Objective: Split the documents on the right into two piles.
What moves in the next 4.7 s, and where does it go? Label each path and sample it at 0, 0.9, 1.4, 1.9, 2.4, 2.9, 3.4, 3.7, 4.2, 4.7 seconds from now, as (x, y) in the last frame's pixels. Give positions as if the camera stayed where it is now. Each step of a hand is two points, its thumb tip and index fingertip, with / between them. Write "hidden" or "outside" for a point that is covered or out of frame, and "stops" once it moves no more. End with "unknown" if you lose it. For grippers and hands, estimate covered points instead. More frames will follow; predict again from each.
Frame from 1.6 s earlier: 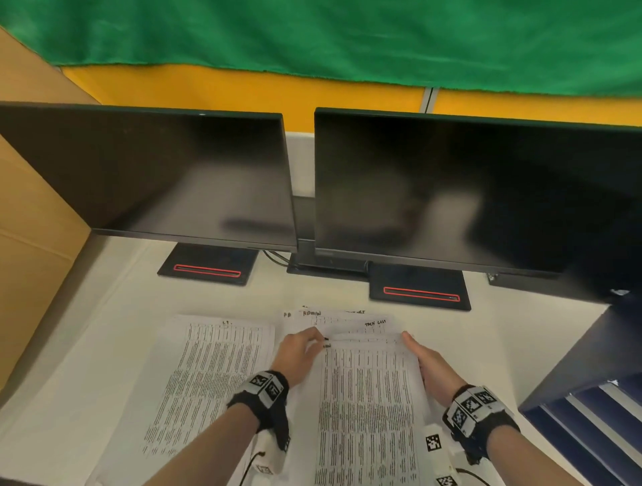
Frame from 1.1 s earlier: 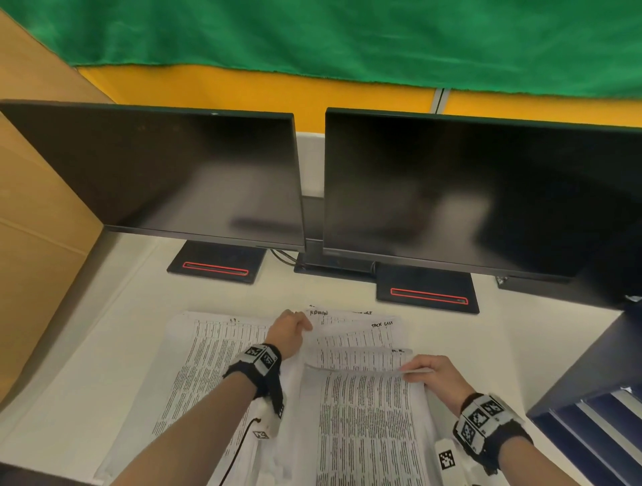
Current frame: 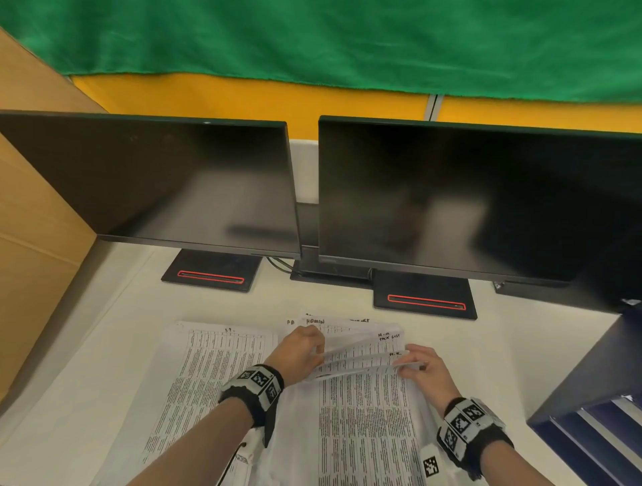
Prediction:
left hand: (326, 352)/(319, 351) (321, 355)/(330, 351) (328, 365)/(334, 366) (316, 355)/(329, 347) (324, 358)/(335, 349) (331, 354)/(332, 361) (321, 350)/(314, 343) (330, 356)/(317, 360) (311, 329)/(308, 326) (272, 219)/(277, 217)

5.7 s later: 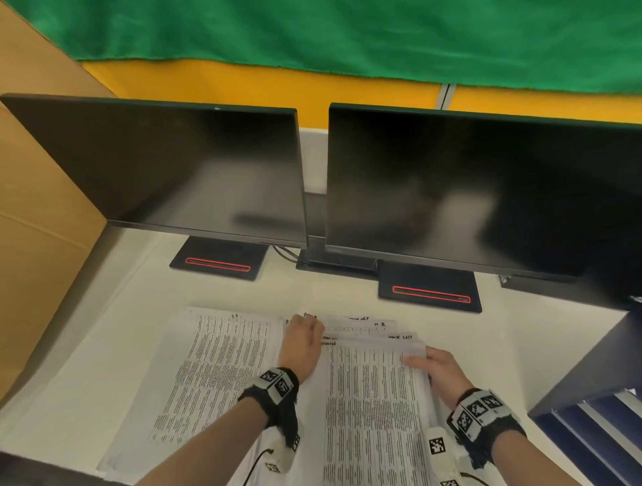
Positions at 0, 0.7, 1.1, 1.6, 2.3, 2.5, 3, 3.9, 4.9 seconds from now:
stack of printed documents: (367, 411) (367, 411) (371, 409) (372, 411) (373, 410) (372, 439) (372, 410) (365, 417) (364, 418)
printed sheet marked Admin: (371, 411) (371, 413) (376, 413) (378, 413) (379, 412) (380, 439) hidden hidden hidden
printed sheet marked Admin: hidden hidden hidden hidden (311, 251) (333, 307) (374, 410) (369, 424) (368, 422)
left hand: (317, 323)/(321, 328) (333, 330)/(337, 336) (339, 328)/(338, 332) (319, 315)/(324, 317) (239, 187)/(238, 189) (268, 230)/(269, 231) (328, 331)/(331, 331) (312, 320)/(319, 324) (310, 319)/(313, 321)
right hand: (404, 359)/(398, 352) (404, 358)/(400, 351) (402, 352)/(398, 342) (403, 358)/(397, 348) (409, 352)/(404, 344) (409, 349)/(403, 340) (418, 333)/(398, 344) (413, 375)/(406, 369) (407, 369)/(404, 364)

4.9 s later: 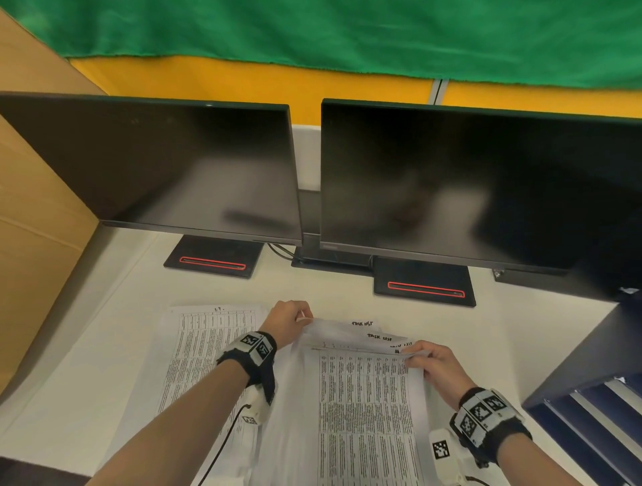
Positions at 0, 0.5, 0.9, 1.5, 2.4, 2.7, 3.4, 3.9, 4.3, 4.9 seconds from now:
bundle of printed sheets marked Admin: hidden hidden hidden hidden hidden hidden hidden (325, 253) (361, 367) (367, 413)
left hand: (306, 316)/(309, 318) (316, 317)/(320, 319) (323, 331)/(322, 344) (288, 335)/(294, 317) (300, 321)/(313, 327) (311, 354)/(315, 349) (297, 317)/(293, 318) (277, 187)/(277, 191) (304, 267)/(304, 272) (306, 305)/(308, 303)
right hand: (403, 364)/(400, 358) (405, 355)/(401, 347) (406, 363)/(400, 358) (406, 370)/(400, 367) (408, 368)/(404, 365) (409, 365)/(404, 359) (409, 365)/(406, 360) (411, 355)/(404, 343) (407, 348)/(401, 345) (411, 368)/(408, 361)

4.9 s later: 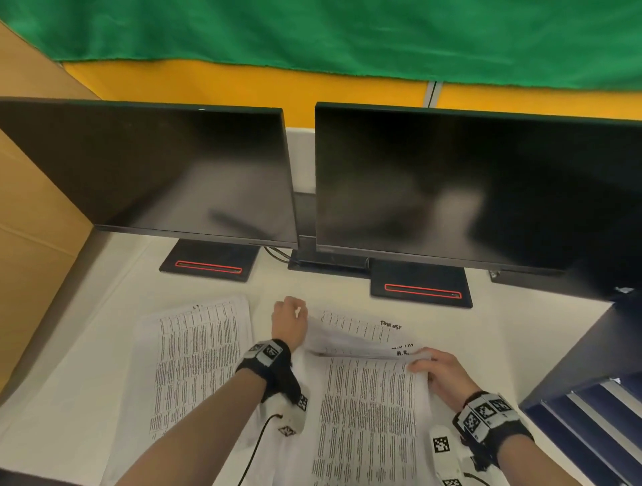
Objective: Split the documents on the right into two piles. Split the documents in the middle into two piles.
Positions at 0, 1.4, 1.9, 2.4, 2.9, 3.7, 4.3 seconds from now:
stack of printed documents: (361, 413) (360, 398) stops
bundle of printed sheets marked Admin: (365, 417) (377, 243) (358, 254) (221, 243) (98, 370) stops
left hand: (303, 308)/(305, 306) (315, 234)/(310, 223) (315, 244)/(311, 239) (163, 239)/(163, 225) (45, 361)/(30, 359) (269, 340)/(261, 318) (327, 339)/(326, 322)
right hand: (409, 371)/(405, 364) (423, 219)/(424, 210) (392, 249)/(388, 238) (378, 285)/(379, 270) (400, 351)/(400, 328) (413, 378)/(436, 353) (404, 354)/(415, 356)

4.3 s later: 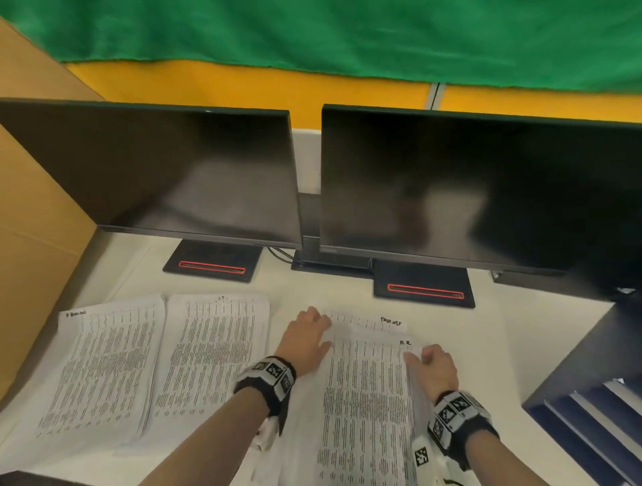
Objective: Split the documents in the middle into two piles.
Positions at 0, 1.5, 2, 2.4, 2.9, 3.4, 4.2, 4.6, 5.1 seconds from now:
stack of printed documents: (361, 406) (360, 412) (339, 399) (339, 399) (339, 399) (330, 400) (334, 406) (330, 405) (328, 404)
printed sheet marked H.R.: (363, 411) (374, 421) (441, 419) (456, 417) (467, 409) (467, 409) (467, 409) (467, 409) hidden
printed sheet marked H.R.: hidden hidden hidden hidden hidden hidden hidden (347, 401) (455, 413)
left hand: (331, 339)/(330, 322) (311, 340)/(309, 337) (301, 324)/(303, 321) (294, 320)/(299, 318) (282, 323)/(301, 324) (321, 340)/(313, 343) (324, 345)/(326, 344) (317, 338)/(318, 334) (314, 346)/(320, 335)
right hand: (407, 353)/(419, 355) (410, 375)/(409, 354) (475, 368)/(477, 343) (395, 382)/(403, 359) (381, 345)/(378, 330) (374, 327)/(370, 327) (370, 355)/(373, 357) (381, 377)/(378, 352) (494, 377)/(511, 360)

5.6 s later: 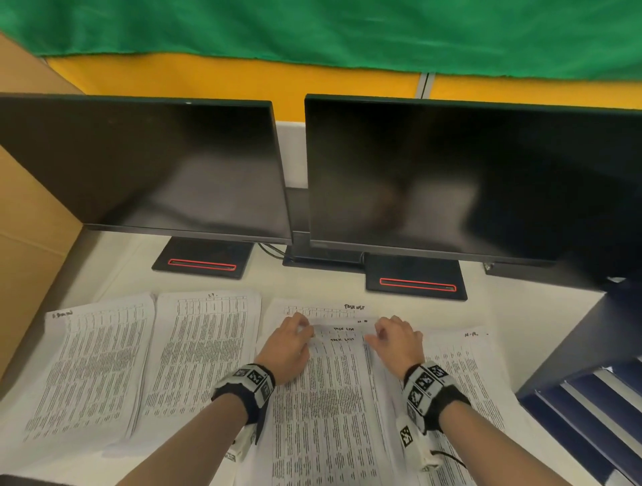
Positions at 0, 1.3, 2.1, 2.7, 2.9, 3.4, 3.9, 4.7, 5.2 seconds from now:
printed sheet marked H.R.: hidden (332, 398) (409, 388) (449, 405) stops
printed sheet marked H.R.: hidden hidden hidden hidden hidden hidden hidden (336, 400) (406, 380)
left hand: (307, 342)/(312, 334) (307, 342)/(316, 340) (302, 334)/(316, 327) (311, 343)/(319, 338) (311, 342)/(315, 344) (318, 343)/(322, 347) (313, 340)/(327, 326) (310, 340)/(321, 334) (308, 336)/(316, 331)
right hand: (366, 334)/(374, 338) (364, 346)/(368, 342) (429, 339)/(439, 328) (491, 358)/(504, 344) (440, 338)/(445, 305) (351, 339)/(354, 347) (356, 341)/(361, 349) (359, 344)/(361, 338) (433, 327)/(429, 329)

